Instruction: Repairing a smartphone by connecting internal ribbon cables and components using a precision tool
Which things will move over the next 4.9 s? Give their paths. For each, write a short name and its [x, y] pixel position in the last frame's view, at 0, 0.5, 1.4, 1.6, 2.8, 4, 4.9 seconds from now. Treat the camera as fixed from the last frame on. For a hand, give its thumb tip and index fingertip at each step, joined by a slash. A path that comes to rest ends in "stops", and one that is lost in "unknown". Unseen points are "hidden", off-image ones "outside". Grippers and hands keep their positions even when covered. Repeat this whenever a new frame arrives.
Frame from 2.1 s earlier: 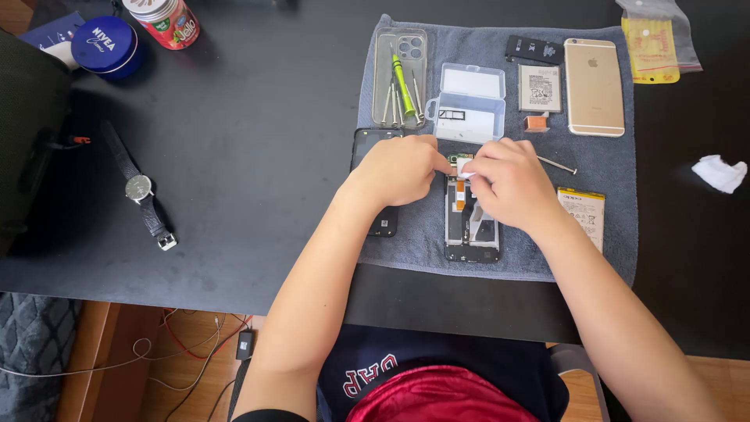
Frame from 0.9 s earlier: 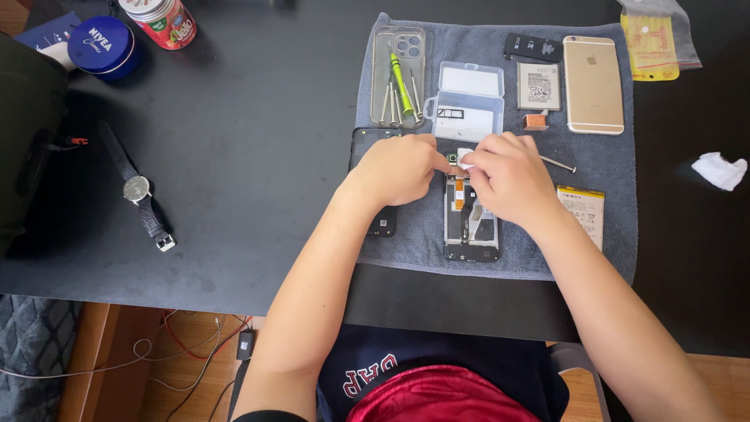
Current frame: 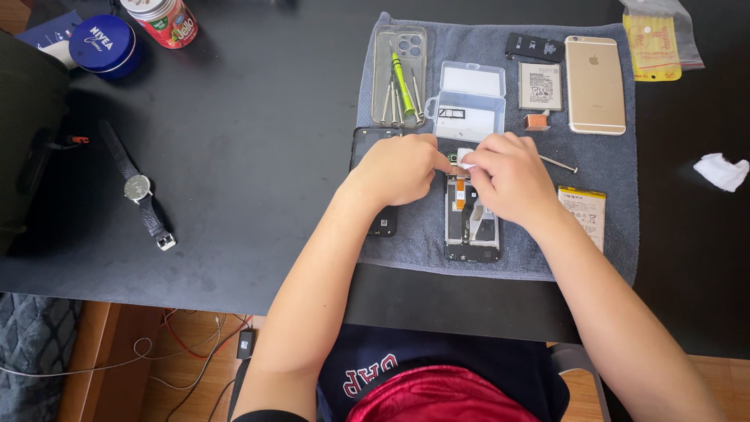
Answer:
white cleaning wipe: [465, 157] [457, 149] [466, 150] [468, 151] [496, 150] [472, 167] [457, 163]
left hand: [429, 170]/[451, 175] [430, 169]/[451, 173] [429, 170]/[453, 175] [428, 169]/[453, 174] [428, 170]/[453, 171] [430, 170]/[454, 173] [422, 163]/[433, 172]
right hand: [476, 167]/[465, 166] [470, 162]/[459, 159] [477, 160]/[465, 159] [480, 162]/[470, 161] [507, 158]/[497, 158] [482, 175]/[473, 176] [469, 172]/[460, 172]

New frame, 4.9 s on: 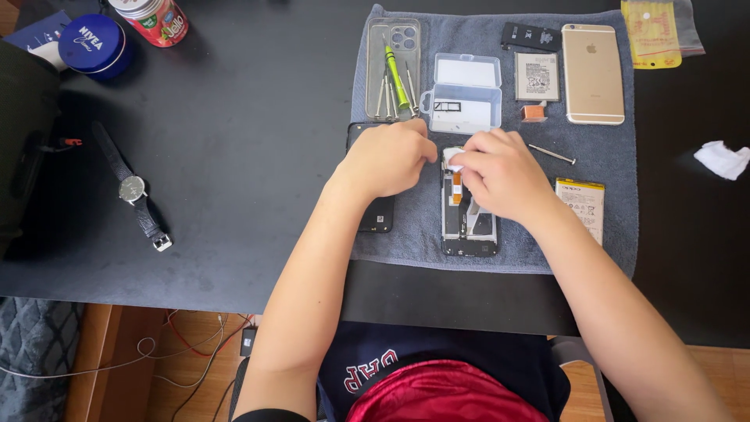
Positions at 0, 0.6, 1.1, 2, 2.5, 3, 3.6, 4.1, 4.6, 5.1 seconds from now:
white cleaning wipe: [452, 157] [451, 164] [450, 166] [529, 124] [591, 131] stops
black motherboard cover plate: hidden hidden hidden [525, 175] [525, 175] [525, 175] [523, 173] [501, 164] [469, 159] [468, 159]
left hand: [417, 158]/[429, 167] [417, 159]/[429, 167] [418, 160]/[430, 167] [424, 160]/[448, 166] [426, 152]/[434, 151] [425, 146]/[425, 152] [421, 138]/[422, 143] [414, 141]/[418, 149] [417, 159]/[440, 159] [418, 164]/[445, 159]
right hand: [465, 166]/[456, 166] [467, 169]/[454, 172] [466, 171]/[454, 176] [539, 139]/[529, 127] [593, 139]/[594, 130] [596, 135]/[607, 107] [518, 192]/[532, 164] [498, 183]/[495, 151] [474, 179]/[470, 147] [472, 177]/[469, 147]

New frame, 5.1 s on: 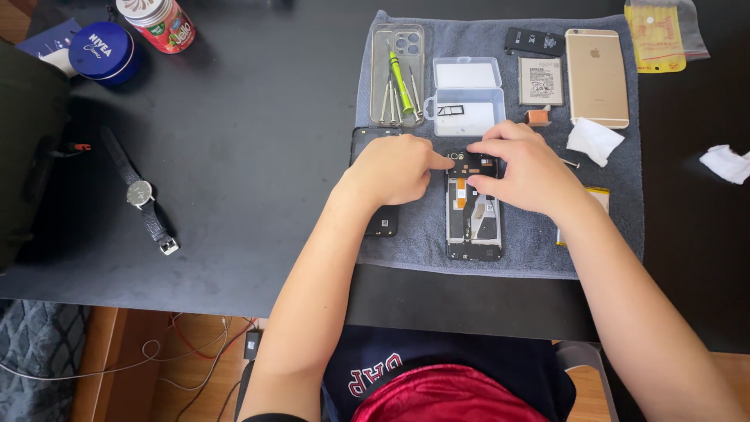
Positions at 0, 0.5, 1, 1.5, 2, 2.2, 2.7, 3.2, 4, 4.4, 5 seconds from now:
thin silver precision screwdriver: [570, 163] [570, 163] [570, 163] [570, 163] [570, 163] [570, 163] [570, 163] [564, 154] [558, 143] [512, 152] [510, 159]
left hand: [423, 170]/[450, 164] [427, 173]/[453, 166] [427, 173]/[450, 168] [431, 171]/[453, 168] [427, 168]/[447, 167] [428, 168]/[450, 169] [430, 166]/[449, 171] [432, 165]/[448, 172] [433, 146]/[435, 148] [454, 157]/[453, 152] [455, 161]/[460, 150]
right hand: [477, 182]/[473, 153] [495, 177]/[491, 165] [496, 177]/[492, 165] [488, 180]/[482, 157] [479, 181]/[471, 158] [478, 182]/[471, 159] [478, 179]/[472, 161] [491, 170]/[476, 152] [555, 148]/[548, 152] [509, 146]/[501, 145] [503, 150]/[497, 154]

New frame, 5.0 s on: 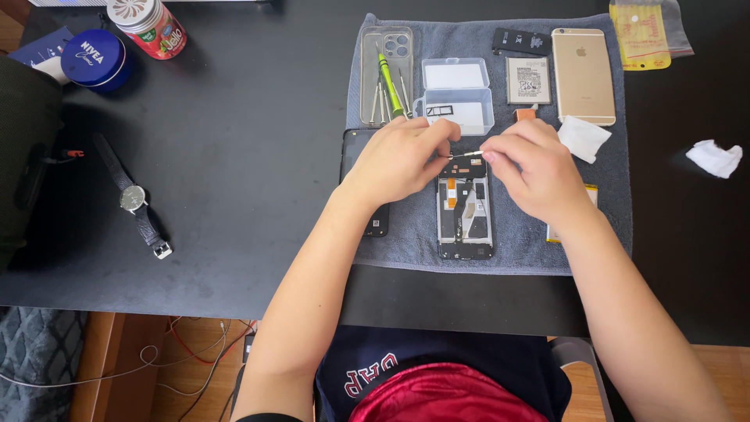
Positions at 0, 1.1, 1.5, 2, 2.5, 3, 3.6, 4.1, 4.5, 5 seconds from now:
left hand: [444, 160]/[448, 149] [439, 153]/[444, 127] [433, 152]/[440, 126] [429, 162]/[429, 135] [424, 163]/[427, 161] [426, 173]/[440, 169] [452, 177]/[444, 181] [451, 178]/[438, 183] [453, 177]/[447, 181] [452, 177]/[447, 182]
right hand: [490, 148]/[484, 152] [457, 123]/[460, 130] [455, 125]/[458, 134] [450, 127]/[456, 137] [450, 125]/[462, 139] [445, 125]/[453, 139] [440, 123]/[456, 134] [447, 130]/[452, 135] stops

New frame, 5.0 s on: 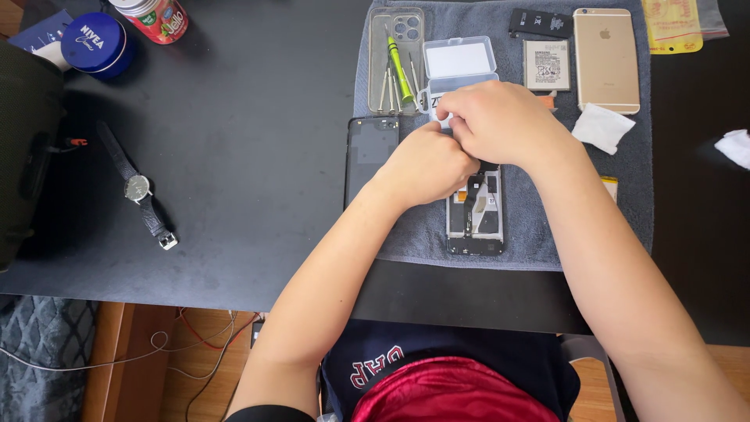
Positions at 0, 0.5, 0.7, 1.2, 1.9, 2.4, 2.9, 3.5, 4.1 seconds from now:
thin silver precision screwdriver: hidden hidden hidden hidden hidden hidden [481, 121] [579, 118] [574, 124]
left hand: [462, 169]/[457, 174] [463, 171]/[459, 179] [457, 192]/[455, 183] [444, 185]/[465, 175] [443, 185]/[467, 172] [444, 186]/[468, 171] [445, 188]/[471, 171] [420, 102]/[426, 101] [435, 93]/[439, 94]
right hand: [458, 120]/[461, 123] [456, 121]/[460, 124] [455, 121]/[460, 128] [453, 123]/[462, 130] [454, 120]/[463, 126] [455, 119]/[466, 129] [489, 99]/[473, 102] [582, 120]/[566, 105] [578, 120]/[568, 111]

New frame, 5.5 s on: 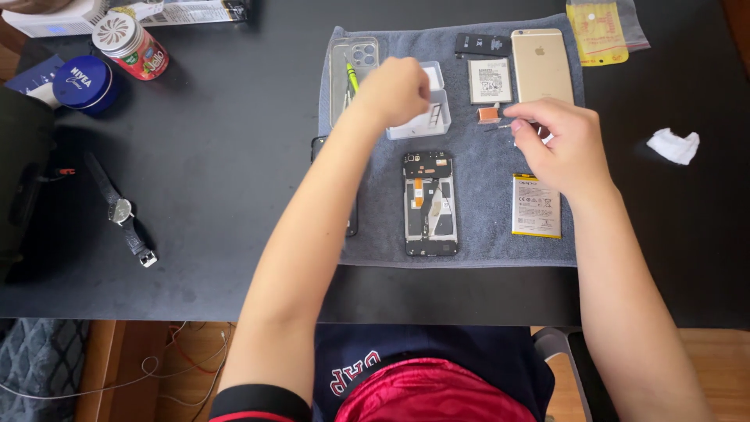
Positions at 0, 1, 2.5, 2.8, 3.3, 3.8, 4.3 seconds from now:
thin silver precision screwdriver: [516, 125] [514, 125] [465, 148] [466, 150] [465, 159] [460, 163] [453, 156]
left hand: [415, 103]/[422, 109] [406, 108]/[405, 106] [429, 162]/[427, 152] [432, 161]/[433, 155] [452, 172]/[456, 159] [447, 172]/[453, 163] [428, 169]/[433, 165]
right hand: [517, 122]/[506, 116] [517, 123]/[506, 116] [467, 145]/[462, 136] [471, 143]/[462, 136] [473, 145]/[471, 147] [466, 148]/[465, 152] [460, 150]/[460, 156]

